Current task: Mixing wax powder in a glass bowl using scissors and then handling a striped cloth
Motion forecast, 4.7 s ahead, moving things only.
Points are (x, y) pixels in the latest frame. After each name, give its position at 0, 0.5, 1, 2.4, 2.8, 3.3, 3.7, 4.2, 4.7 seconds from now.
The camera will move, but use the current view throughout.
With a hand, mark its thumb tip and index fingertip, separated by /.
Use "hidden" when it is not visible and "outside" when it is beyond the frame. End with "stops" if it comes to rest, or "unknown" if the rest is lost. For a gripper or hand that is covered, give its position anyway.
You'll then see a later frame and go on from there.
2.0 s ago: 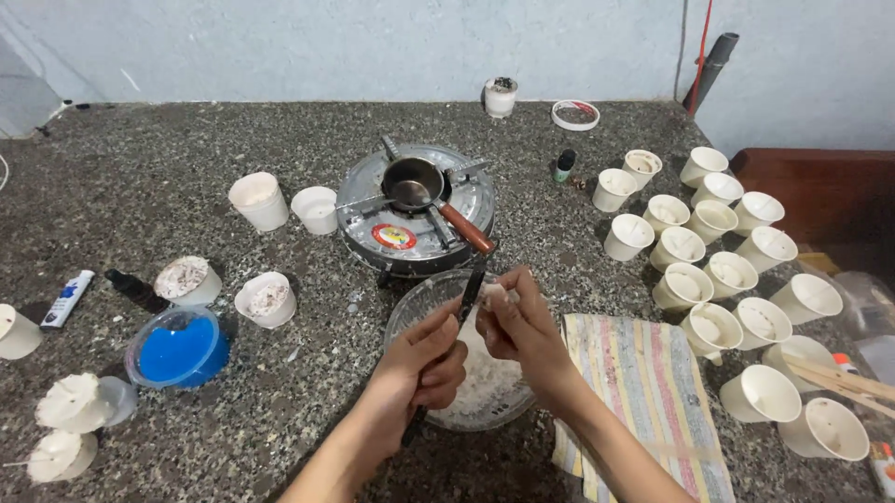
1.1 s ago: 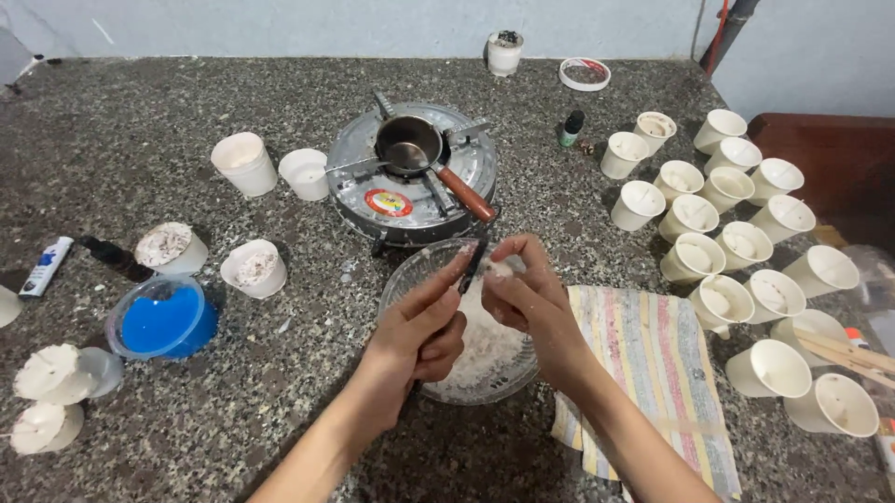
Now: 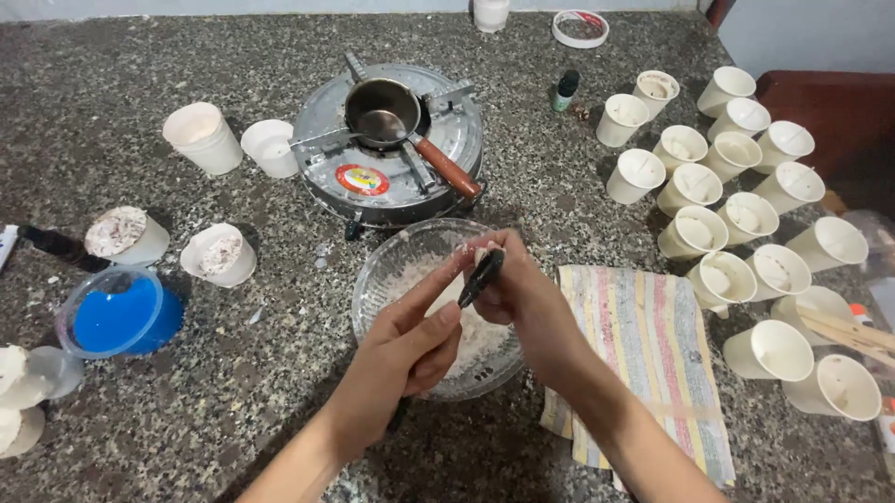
black-handled scissors: (445, 320) (428, 317) (424, 323) (430, 312) (431, 313) (436, 316) (406, 318) (381, 312) (390, 337)
left hand: (454, 309)/(472, 248) (443, 307)/(462, 244) (443, 312)/(457, 254) (450, 312)/(463, 264) (459, 320)/(465, 264) (452, 308)/(468, 272) (434, 307)/(449, 253) (405, 321)/(421, 259) (419, 335)/(438, 326)
right hand: (497, 240)/(474, 259) (477, 260)/(481, 258) (478, 275)/(477, 259) (490, 260)/(486, 264) (492, 256)/(489, 255) (495, 267)/(495, 267) (488, 260)/(495, 239) (474, 280)/(497, 256) (486, 279)/(506, 267)

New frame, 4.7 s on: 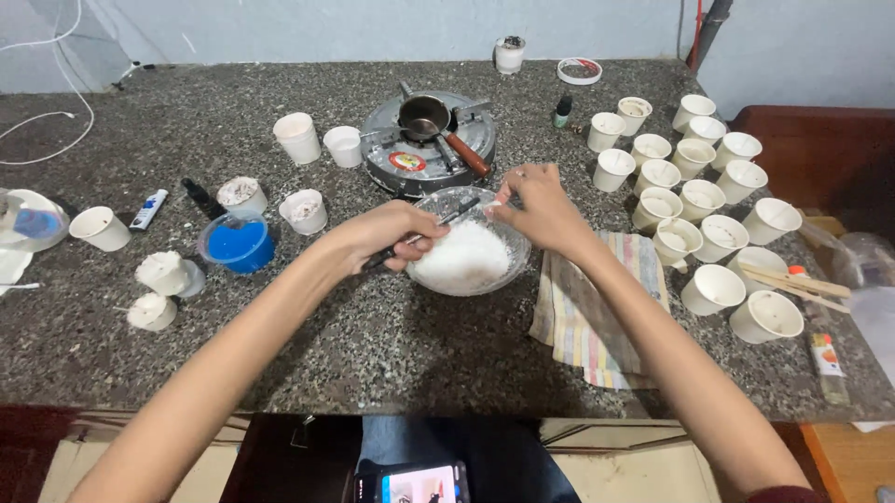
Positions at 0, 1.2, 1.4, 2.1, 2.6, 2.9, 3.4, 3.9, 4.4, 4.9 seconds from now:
black-handled scissors: (422, 232) (382, 237) (366, 251) (363, 262) (361, 272) (361, 272) (361, 272) (350, 284) (385, 259) (443, 240)
small white wax piece: (492, 207) (494, 204) (495, 208) (519, 205) (512, 223) hidden hidden hidden hidden hidden
left hand: (441, 235)/(453, 237) (396, 241)/(399, 177) (384, 249)/(376, 189) (403, 240)/(409, 206) (477, 261)/(478, 236) (487, 263)/(482, 254) (448, 236)/(461, 207) (367, 286)/(344, 240) (408, 258)/(383, 182) (445, 233)/(433, 182)
right hand: (489, 217)/(504, 213) (498, 207)/(509, 201) (500, 214)/(511, 209) (522, 205)/(529, 214) (513, 225)/(519, 226) (516, 202)/(498, 210) (601, 147)/(517, 172) (558, 163)/(489, 180) (547, 168)/(475, 181) (562, 191)/(496, 185)

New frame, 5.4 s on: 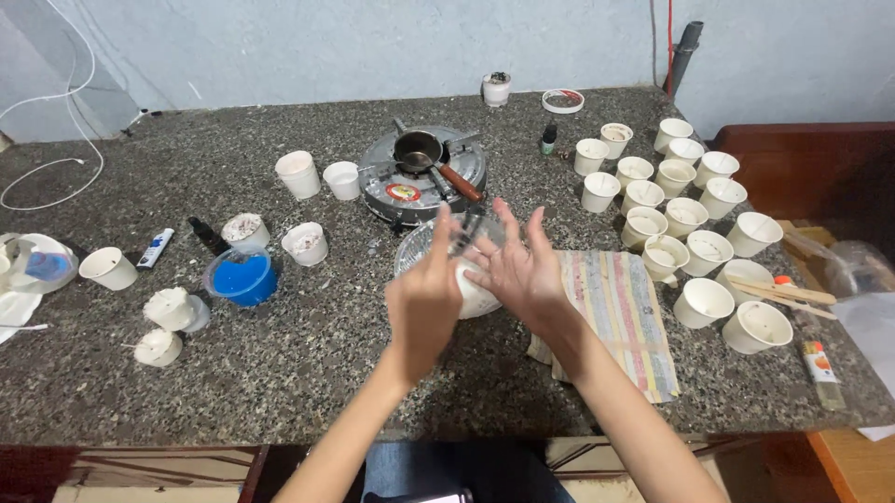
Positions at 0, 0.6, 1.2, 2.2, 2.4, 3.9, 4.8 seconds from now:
black-handled scissors: (449, 261) (425, 261) (463, 279) (441, 261) (436, 262) (466, 260) (464, 264)
left hand: (447, 253)/(443, 215) (432, 244)/(421, 201) (464, 273)/(461, 252) (445, 257)/(442, 237) (439, 256)/(436, 234) (472, 257)/(464, 245) (472, 258)/(467, 261)
right hand: (549, 208)/(495, 195) (560, 208)/(498, 201) (568, 200)/(518, 196) (545, 211)/(522, 175) (553, 211)/(521, 177) (500, 230)/(516, 175) (479, 251)/(498, 184)

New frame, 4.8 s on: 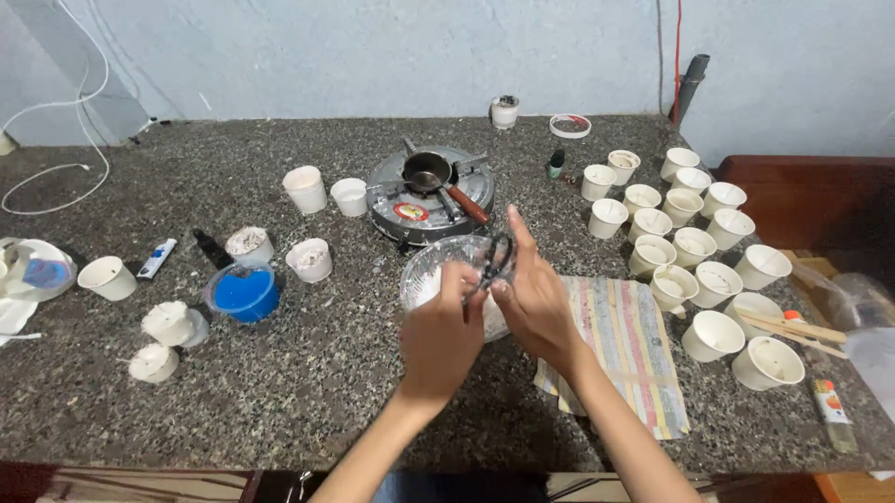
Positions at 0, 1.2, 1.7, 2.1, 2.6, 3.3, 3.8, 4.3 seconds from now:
black-handled scissors: (473, 292) (474, 291) (459, 275) (470, 275) (444, 267) (475, 291) (438, 263) (441, 273)
left hand: (480, 285)/(474, 287) (471, 282)/(470, 294) (460, 275)/(461, 282) (467, 279)/(467, 290) (450, 268)/(444, 279) (472, 283)/(470, 297) (453, 271)/(436, 268) (460, 281)/(447, 281)
right hand: (490, 280)/(508, 211) (536, 251)/(474, 233) (489, 286)/(475, 238) (488, 285)/(469, 241) (479, 286)/(483, 259) (556, 221)/(461, 234) (579, 220)/(474, 214) (558, 225)/(466, 215)

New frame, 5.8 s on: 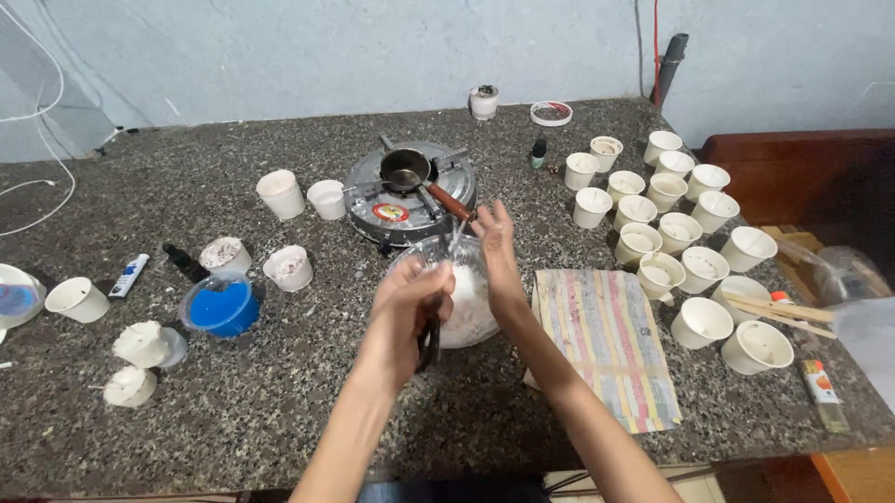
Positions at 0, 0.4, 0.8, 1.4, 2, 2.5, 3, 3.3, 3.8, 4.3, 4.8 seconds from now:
black-handled scissors: (436, 282) (427, 275) (431, 283) (445, 292) (462, 299) (451, 280) (472, 299) (474, 306) (422, 288) (451, 302) (434, 276)
left hand: (457, 274)/(435, 277) (444, 253)/(416, 250) (440, 272)/(432, 271) (448, 288)/(446, 297) (475, 297)/(456, 299) (467, 288)/(454, 289) (473, 297)/(467, 301) (475, 300)/(459, 303) (438, 292)/(428, 300) (447, 299)/(440, 309) (437, 268)/(423, 261)
right hand: (502, 224)/(498, 201) (477, 238)/(519, 201) (467, 250)/(540, 181) (473, 261)/(524, 194) (540, 212)/(452, 231) (556, 212)/(453, 229) (558, 205)/(462, 214) (570, 207)/(479, 199) (576, 219)/(487, 225) (594, 202)/(515, 199) (468, 286)/(478, 259)

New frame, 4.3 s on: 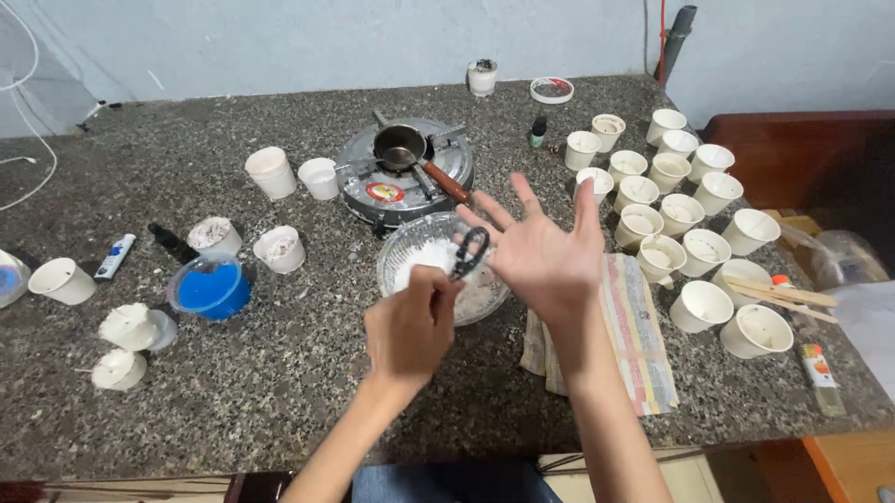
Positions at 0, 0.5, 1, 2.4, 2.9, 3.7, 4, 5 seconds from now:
black-handled scissors: (450, 284) (432, 257) (474, 240) (468, 272) (500, 294) (574, 331) (510, 317) (563, 331)
left hand: (446, 280)/(439, 290) (436, 248)/(421, 242) (424, 230)/(406, 219) (344, 225)/(449, 212) (410, 255)/(378, 217) (427, 257)/(387, 221) (421, 255)/(392, 225) (442, 266)/(445, 250)
right hand: (601, 180)/(517, 178) (468, 267)/(478, 239) (475, 261)/(470, 255) (477, 282)/(469, 288) (508, 305)/(508, 301) (561, 337)/(565, 337) (528, 329)/(532, 329) (582, 346)/(574, 324)

